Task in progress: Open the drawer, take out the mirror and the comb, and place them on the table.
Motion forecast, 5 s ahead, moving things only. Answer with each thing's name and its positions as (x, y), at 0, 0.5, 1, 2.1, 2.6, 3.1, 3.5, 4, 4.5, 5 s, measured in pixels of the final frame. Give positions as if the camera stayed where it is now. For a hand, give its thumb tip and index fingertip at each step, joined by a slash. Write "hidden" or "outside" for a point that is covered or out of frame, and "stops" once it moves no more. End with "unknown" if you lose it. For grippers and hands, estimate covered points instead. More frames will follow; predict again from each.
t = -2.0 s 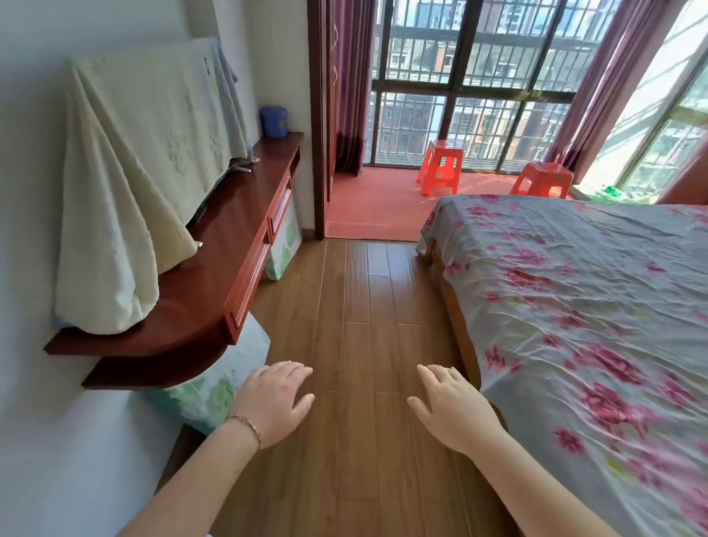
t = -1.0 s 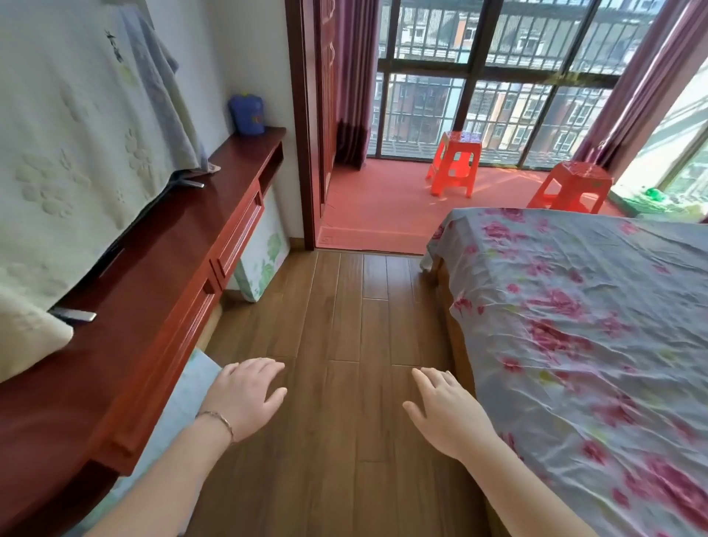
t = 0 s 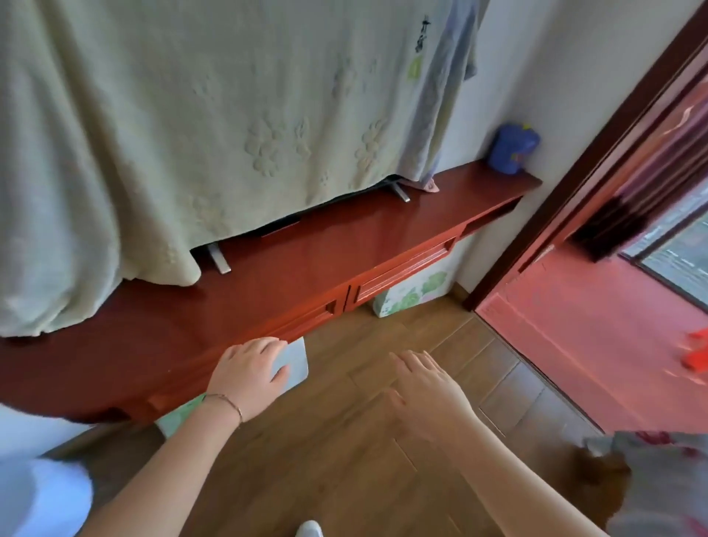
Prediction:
red-fronted wooden drawer: (297, 321) (297, 321) (297, 321) (256, 360) (268, 379) (280, 400) (293, 410) stops
cream comb: hidden hidden hidden hidden (289, 327) (289, 327) (289, 327) (289, 327) (283, 337) (285, 341)
left hand: (290, 359)/(290, 335) (206, 365)/(197, 344) (220, 363)/(211, 353) (206, 400)/(225, 386) (232, 450)/(249, 438) (249, 485)/(266, 471) (311, 443)/(320, 437) (266, 373)/(269, 378) (273, 392)/(256, 407) (264, 398)/(255, 407)
right hand: (382, 380)/(385, 345) (291, 336)/(283, 307) (280, 332)/(271, 324) (305, 349)/(301, 341) (330, 384)/(322, 378) (346, 405)/(339, 400) (345, 437)/(336, 427) (309, 358)/(302, 366) (298, 368)/(309, 354) (303, 367)/(310, 360)

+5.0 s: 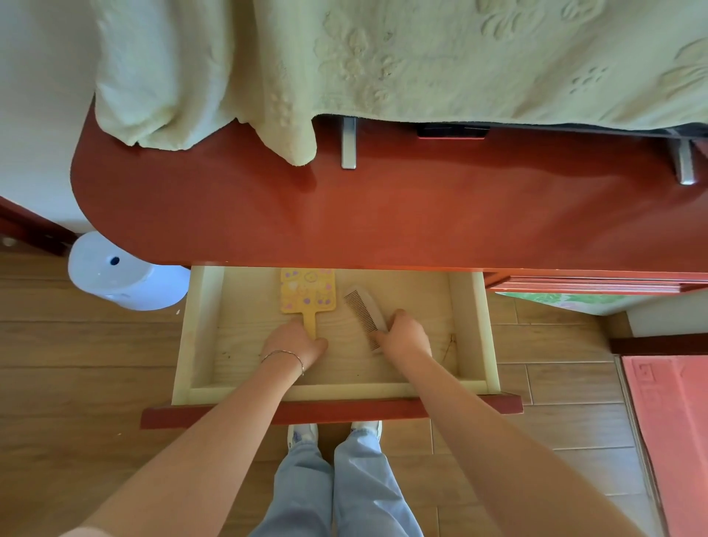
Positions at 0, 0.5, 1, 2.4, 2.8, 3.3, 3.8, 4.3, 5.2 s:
red-fronted wooden drawer: (341, 363) (341, 363) (341, 363) (341, 363) (341, 363) (341, 363) (341, 363) (341, 363) (340, 335)
yellow hand mirror: (308, 297) (312, 302) (362, 324) (402, 176) (405, 178) (401, 183) stops
cream comb: (367, 312) (384, 327) (430, 294) (473, 193) (462, 198) (458, 206) stops
left hand: (319, 337)/(306, 338) (316, 339)/(313, 349) (323, 375)/(327, 374) (409, 227)/(408, 229) (412, 222)/(396, 235) (412, 225)/(391, 236) (399, 251)/(385, 259) (359, 365)/(343, 309) (301, 419)/(309, 318)
right hand: (377, 331)/(390, 326) (397, 331)/(397, 328) (442, 307)/(438, 305) (480, 212)/(483, 212) (469, 215)/(470, 222) (471, 220)/(472, 228) (451, 248)/(448, 246) (369, 386)/(361, 311) (383, 424)/(380, 326)

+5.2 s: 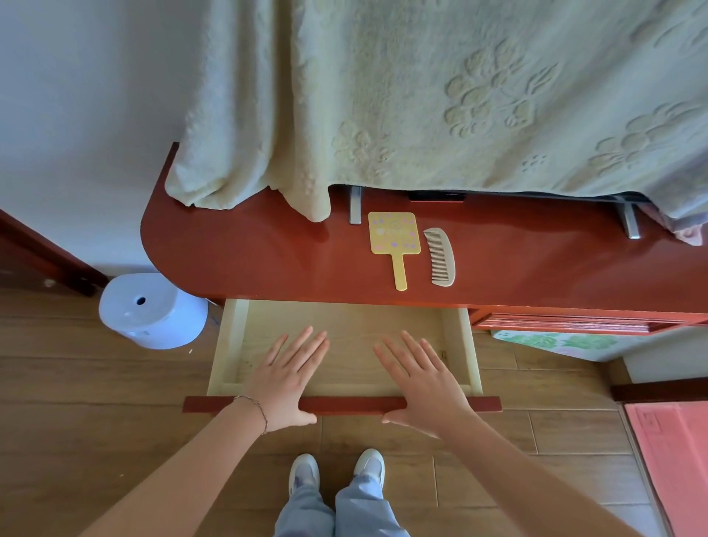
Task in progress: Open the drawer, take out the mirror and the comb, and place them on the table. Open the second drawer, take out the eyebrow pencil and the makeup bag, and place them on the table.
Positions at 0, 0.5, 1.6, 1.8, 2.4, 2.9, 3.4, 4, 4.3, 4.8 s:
red-fronted wooden drawer: (345, 365) (346, 346) (349, 320) (357, 315) stops
left hand: (311, 434)/(320, 345) (311, 383)/(308, 306) (308, 310)/(308, 261) (325, 314)/(322, 266) (448, 360)/(455, 322) (519, 427)/(551, 392) (567, 439)/(601, 409) (614, 414)/(633, 380) (617, 373)/(632, 338) (599, 349)/(604, 312)
right hand: (383, 439)/(380, 352) (389, 384)/(394, 312) (399, 313)/(402, 264) (393, 310)/(404, 265) (542, 439)/(573, 406) outside outside outside outside outside

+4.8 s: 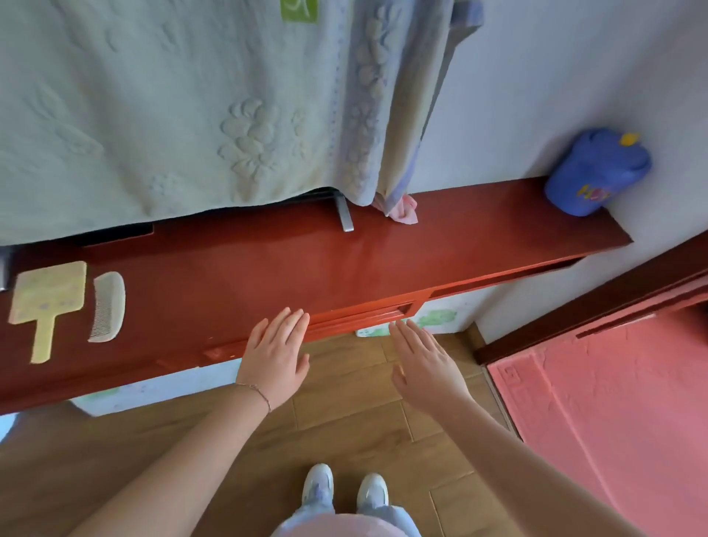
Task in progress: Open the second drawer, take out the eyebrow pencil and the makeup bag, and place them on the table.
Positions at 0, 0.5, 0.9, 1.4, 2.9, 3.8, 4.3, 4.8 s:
red-fronted wooden drawer: (326, 326) (326, 326) (326, 326) (319, 334) (320, 360) (324, 379) (327, 388) (329, 397)
left hand: (301, 360)/(301, 320) (280, 360)/(264, 330) (269, 356)/(285, 352) (250, 357)/(267, 353) (256, 419)/(277, 410) (261, 460)/(282, 449) (268, 483)/(285, 468) (325, 471)/(336, 477)
right hand: (394, 359)/(393, 315) (363, 338)/(354, 311) (373, 330)/(365, 332) (372, 332)/(365, 325) (388, 378)/(380, 373) (398, 411)/(388, 406) (402, 430)/(395, 427) (384, 462)/(380, 452)

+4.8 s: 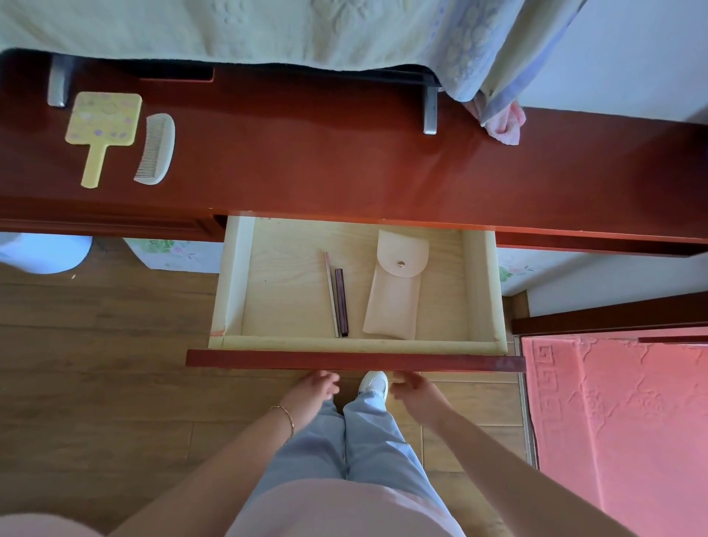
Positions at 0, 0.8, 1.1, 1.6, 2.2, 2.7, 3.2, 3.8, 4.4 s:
thin pale pink eyebrow pencil: (331, 293) (331, 293) (331, 293) (331, 292) (334, 280) (301, 264) (227, 175) (220, 149) (217, 148)
dark brown eyebrow pencil: (341, 302) (341, 302) (341, 302) (344, 302) (348, 300) (320, 251) (264, 168) (247, 153) (246, 143)
left hand: (334, 374)/(342, 383) (337, 293)/(335, 314) (316, 294)/(316, 304) (331, 295)/(323, 303) (328, 295)/(324, 302) (295, 268)/(295, 271) (230, 179)/(224, 182) (223, 147)/(214, 151) (226, 136)/(207, 142)
right hand: (393, 386)/(391, 377) (359, 304)/(349, 309) (347, 290)/(351, 297) (346, 297)/(353, 303) (351, 297)/(354, 300) (318, 250)/(324, 251) (263, 162)/(271, 171) (246, 146)/(256, 159) (253, 148)/(264, 160)

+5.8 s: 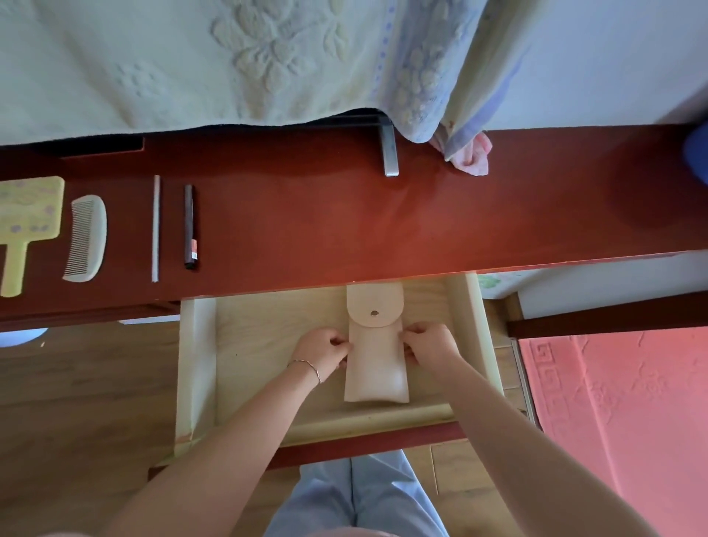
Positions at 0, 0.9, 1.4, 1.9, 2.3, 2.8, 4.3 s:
red-fronted wooden drawer: (332, 385) (332, 385) (332, 385) (332, 385) (332, 385) (332, 385) (339, 343)
cream makeup pouch with snap flap: (376, 343) (333, 294) (269, 214) stops
left hand: (348, 343)/(351, 351) (298, 305)/(296, 310) (239, 226)/(244, 226) (231, 219)/(239, 216) (238, 233)/(229, 215) (330, 386)/(322, 338) (295, 414)/(292, 346)
right hand: (403, 336)/(398, 339) (368, 279)/(366, 282) (311, 215)/(301, 210) (306, 208)/(295, 206) (328, 224)/(323, 215) (369, 368)/(367, 333) (394, 408)/(388, 337)

